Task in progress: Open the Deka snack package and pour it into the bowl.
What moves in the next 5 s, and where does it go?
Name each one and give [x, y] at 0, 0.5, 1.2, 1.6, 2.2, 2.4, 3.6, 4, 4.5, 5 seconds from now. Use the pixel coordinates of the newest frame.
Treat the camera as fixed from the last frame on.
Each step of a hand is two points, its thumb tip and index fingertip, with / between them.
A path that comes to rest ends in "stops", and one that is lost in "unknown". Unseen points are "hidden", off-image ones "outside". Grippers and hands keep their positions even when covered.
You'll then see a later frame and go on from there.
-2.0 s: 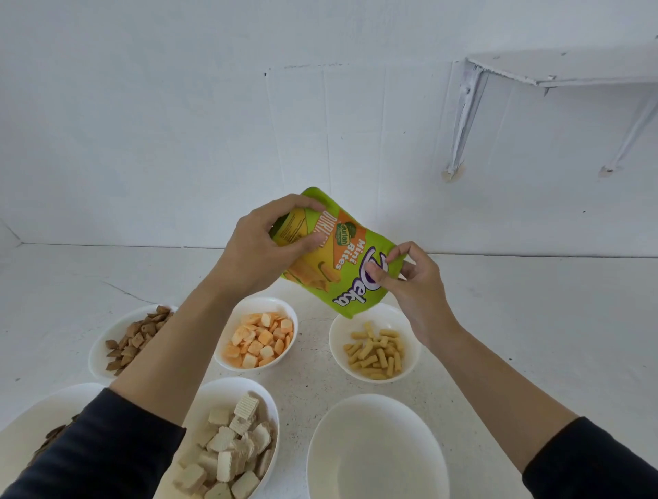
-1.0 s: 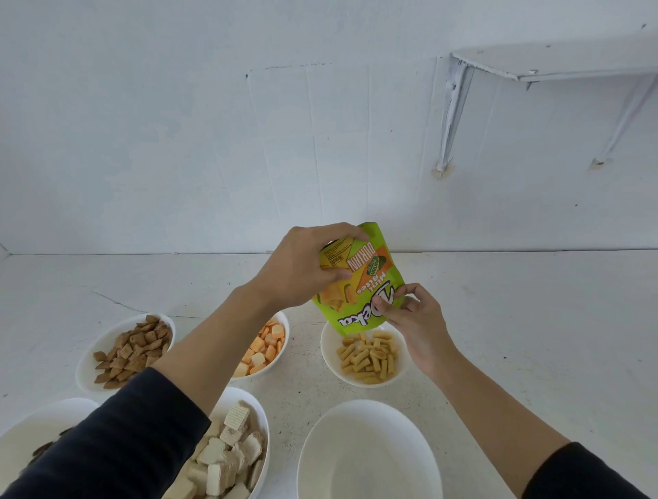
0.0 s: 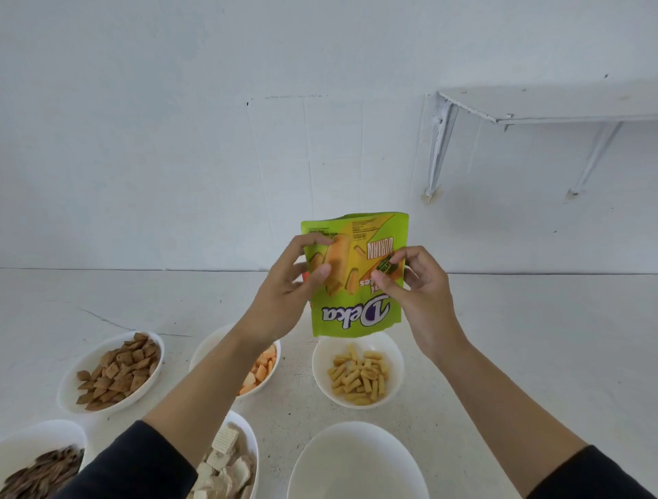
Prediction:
green Deka snack pouch: [355, 274] [358, 289] [361, 286] [356, 296] [335, 282] [318, 288] outside hidden outside outside
left hand: [327, 261]/[330, 246] [339, 280]/[338, 267] [339, 274]/[339, 259] [337, 281]/[334, 284] [299, 274]/[285, 275] [285, 297]/[259, 292] outside unknown
right hand: [373, 277]/[392, 268] [364, 295]/[380, 286] [364, 280]/[385, 276] [360, 285]/[386, 291] [364, 319]/[393, 277] [367, 292]/[401, 262] outside outside outside outside

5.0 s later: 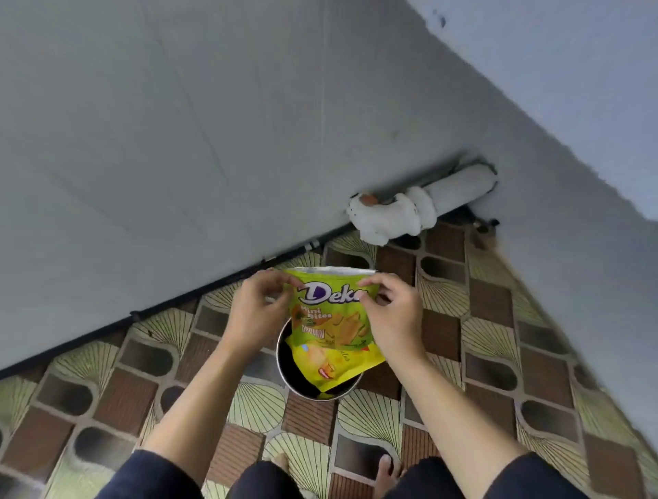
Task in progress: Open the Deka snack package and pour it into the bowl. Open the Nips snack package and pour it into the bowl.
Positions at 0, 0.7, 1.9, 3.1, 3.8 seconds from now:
green Deka snack pouch: [331, 314] [332, 334] stops
left hand: [287, 290]/[302, 289] [301, 312]/[305, 305] unknown
right hand: [359, 294]/[358, 286] [350, 315]/[348, 311] unknown

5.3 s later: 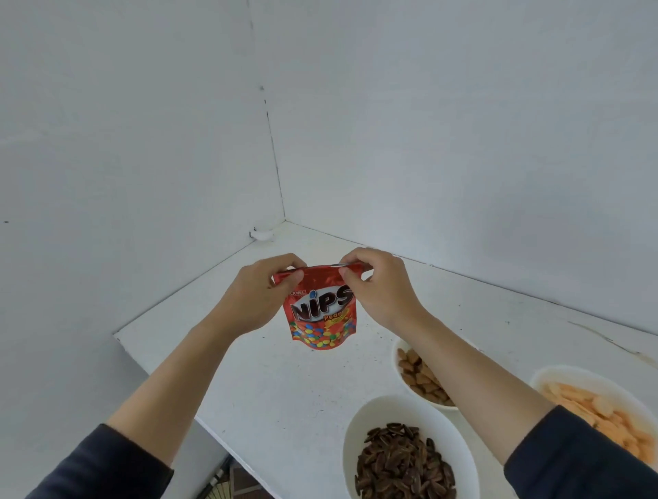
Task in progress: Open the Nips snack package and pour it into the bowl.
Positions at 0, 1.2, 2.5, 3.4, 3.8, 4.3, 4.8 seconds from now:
red Nips candy pouch: [322, 307] [317, 349] [307, 358] [320, 357] [323, 351] [336, 353] [350, 292]
left hand: [298, 268]/[307, 276] [299, 313]/[304, 325] [290, 333]/[288, 347] [318, 331]/[314, 321] [301, 313]/[308, 310] [315, 300]/[313, 307] [338, 305]/[337, 280]
right hand: [346, 266]/[340, 269] [325, 316]/[310, 316] [307, 339]/[308, 336] [322, 338]/[327, 338] [327, 356]/[343, 355] [326, 339]/[336, 337] [355, 247]/[360, 258]

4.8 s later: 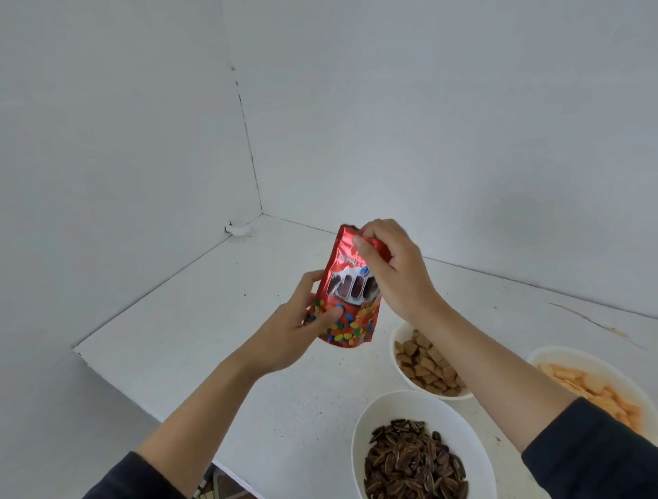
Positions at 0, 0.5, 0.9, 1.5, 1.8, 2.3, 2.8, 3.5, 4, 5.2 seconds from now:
red Nips candy pouch: [350, 286] [371, 245] [417, 243] outside outside outside outside outside outside outside
left hand: [340, 301]/[336, 274] [337, 259]/[329, 244] [362, 249]/[371, 241] [615, 299]/[595, 280] outside outside outside outside outside outside
right hand: [357, 238]/[361, 249] [411, 192]/[412, 203] [464, 203]/[464, 199] outside outside outside outside outside outside outside

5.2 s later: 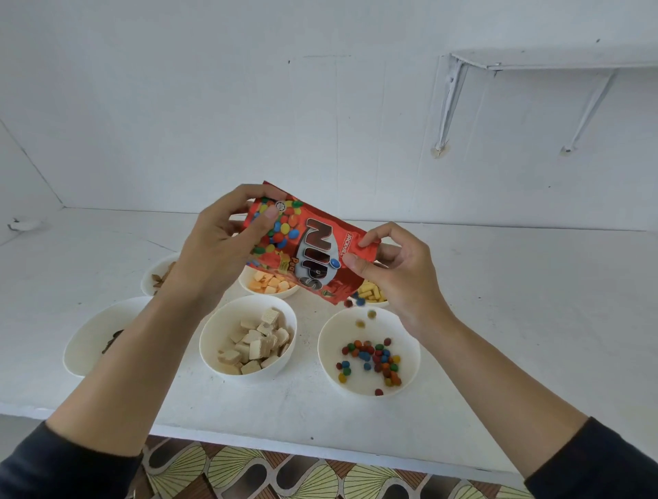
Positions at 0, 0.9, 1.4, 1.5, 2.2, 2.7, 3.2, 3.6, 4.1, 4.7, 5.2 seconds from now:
red Nips candy pouch: [308, 245] [346, 280] [343, 276] [350, 271] [341, 258] [336, 243] [329, 262] [278, 255] outside outside outside
left hand: [268, 202]/[279, 195] [348, 242]/[360, 232] [355, 234]/[368, 226] [358, 227]/[371, 217] [336, 216]/[344, 216] [286, 212]/[292, 217] [280, 252]/[277, 240] [261, 295]/[229, 243] outside outside outside
right hand: [346, 256]/[361, 249] [367, 307]/[386, 309] [366, 291]/[392, 303] [363, 284]/[393, 290] [344, 270]/[370, 269] [368, 257]/[406, 247] [353, 274]/[365, 258] [313, 237]/[343, 222] [35, 277]/[23, 268] outside outside

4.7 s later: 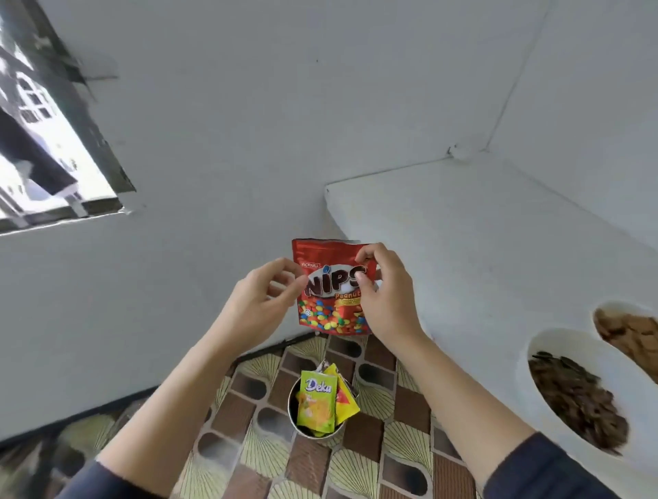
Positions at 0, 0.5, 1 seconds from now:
red Nips candy pouch: [334, 287] [309, 330] [317, 387]
left hand: [306, 275]/[306, 280] [288, 330]/[289, 334] [307, 387]/[307, 388]
right hand: [360, 271]/[358, 261] [328, 324]/[321, 302] [323, 385]/[329, 369]

